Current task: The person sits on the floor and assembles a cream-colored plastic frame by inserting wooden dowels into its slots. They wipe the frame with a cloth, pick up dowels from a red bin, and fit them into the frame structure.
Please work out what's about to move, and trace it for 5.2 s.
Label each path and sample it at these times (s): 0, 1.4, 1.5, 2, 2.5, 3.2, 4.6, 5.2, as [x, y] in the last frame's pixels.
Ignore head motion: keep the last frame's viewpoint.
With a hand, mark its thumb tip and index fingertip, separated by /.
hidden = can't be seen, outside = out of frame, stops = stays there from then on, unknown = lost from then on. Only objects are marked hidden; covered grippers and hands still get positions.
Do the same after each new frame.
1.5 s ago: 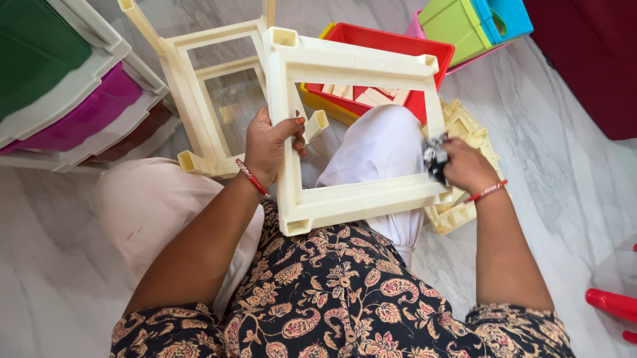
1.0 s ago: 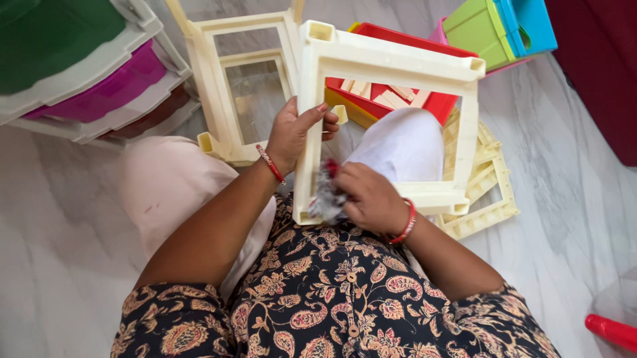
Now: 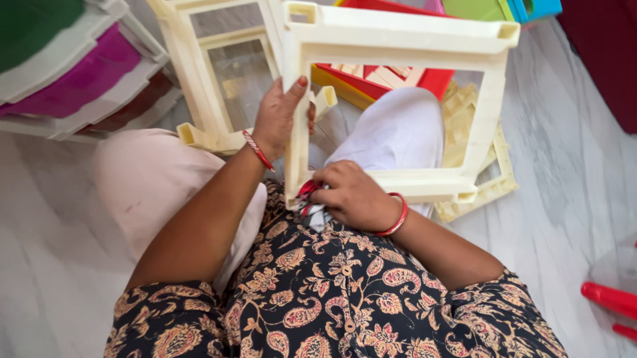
cream rectangular plastic frame: [393, 107] [354, 121] [360, 122] [366, 62] outside [241, 10] [223, 31] [225, 29]
patterned wiping cloth: [313, 203] [453, 164] [453, 164] [453, 164] [453, 164] [453, 164] [453, 164] hidden
left hand: [302, 80]/[304, 87] [283, 88]/[277, 86] [287, 90]/[282, 86] [140, 53]/[201, 32] [217, 80]/[211, 55] [178, 41]/[157, 22] [175, 60]/[156, 60] [191, 79]/[165, 80]
right hand: [326, 205]/[312, 200] [483, 135]/[487, 133] [480, 122]/[479, 113] [501, 74]/[495, 64] [399, 59]/[399, 43] [336, 67]/[346, 14] [302, 66]/[317, 25] [307, 68]/[318, 40]

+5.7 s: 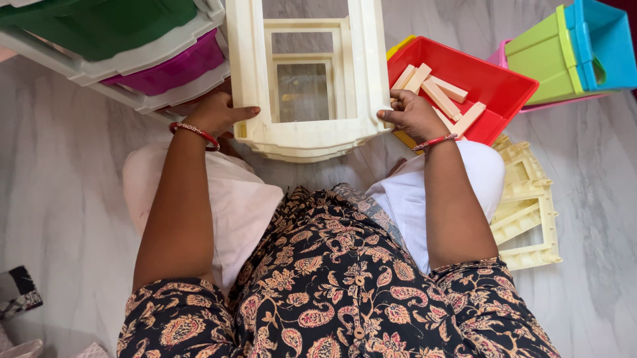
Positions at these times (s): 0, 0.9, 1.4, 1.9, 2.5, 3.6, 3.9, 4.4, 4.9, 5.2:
cream rectangular plastic frame: [307, 55] [304, 57] [305, 58] [311, 64] [315, 56] [308, 85] [308, 89] [299, 84] [308, 86] [312, 88]
partly assembled cream plastic rack: [303, 89] [303, 89] [303, 89] [303, 89] [307, 89] [308, 114] stops
left hand: [257, 110]/[250, 112] [255, 111]/[246, 107] [255, 115]/[243, 110] [258, 121]/[245, 117] [274, 124]/[266, 117] [242, 78]/[210, 58] [257, 74]/[223, 37] [265, 80]/[230, 37] [270, 91]/[239, 43] [273, 94]/[242, 45]
right hand: [380, 113]/[381, 95] [377, 117]/[379, 103] [375, 122]/[380, 108] [374, 121]/[385, 96] [379, 112]/[396, 80] [339, 112]/[355, 79] [337, 117]/[352, 83] [330, 102]/[342, 68] [331, 29]/outside [337, 27]/outside

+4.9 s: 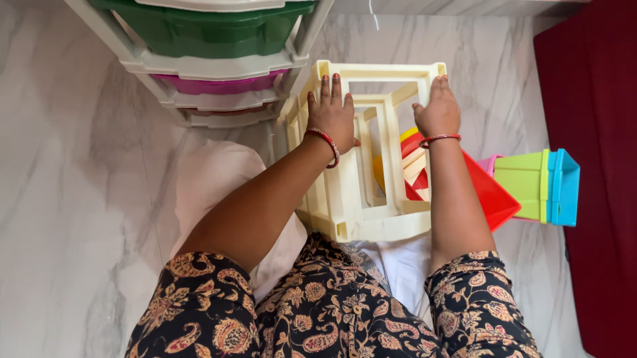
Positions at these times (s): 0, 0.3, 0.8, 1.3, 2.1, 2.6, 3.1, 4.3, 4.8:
cream rectangular plastic frame: [383, 147] [386, 149] [388, 151] [387, 151] [390, 126] [388, 114] [393, 106] [377, 98] [377, 98]
partly assembled cream plastic rack: [348, 159] [348, 159] [348, 159] [348, 159] [354, 142] [357, 133] [359, 125] [346, 123] [346, 123]
left hand: [357, 143]/[346, 92] [359, 146]/[348, 95] [359, 158]/[348, 93] [370, 172]/[364, 103] [349, 152]/[333, 142] [347, 127]/[334, 115] [357, 113]/[338, 77] [362, 250]/[368, 220] [353, 240]/[351, 211]
right hand: [414, 106]/[439, 75] [419, 106]/[441, 79] [407, 159]/[445, 118] [408, 169]/[449, 129] [446, 193]/[452, 190] [440, 185]/[450, 178] [436, 176]/[449, 172] [449, 269]/[450, 269] [441, 220]/[449, 211]

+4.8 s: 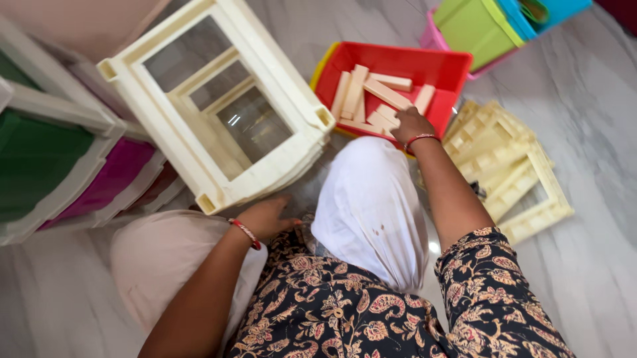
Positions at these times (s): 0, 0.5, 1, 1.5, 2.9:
cream hollow rectangular dowel: [423, 101] [420, 109] [385, 80] [250, 146] [166, 170]
left hand: [299, 224]/[289, 197] [305, 217]/[298, 189] [304, 206]/[304, 177] [244, 170]/[222, 139] [179, 171]/[166, 156]
right hand: [392, 132]/[396, 115] [408, 145]/[404, 137] [400, 80]/[405, 65] [269, 141]/[271, 109] [200, 180]/[183, 166]

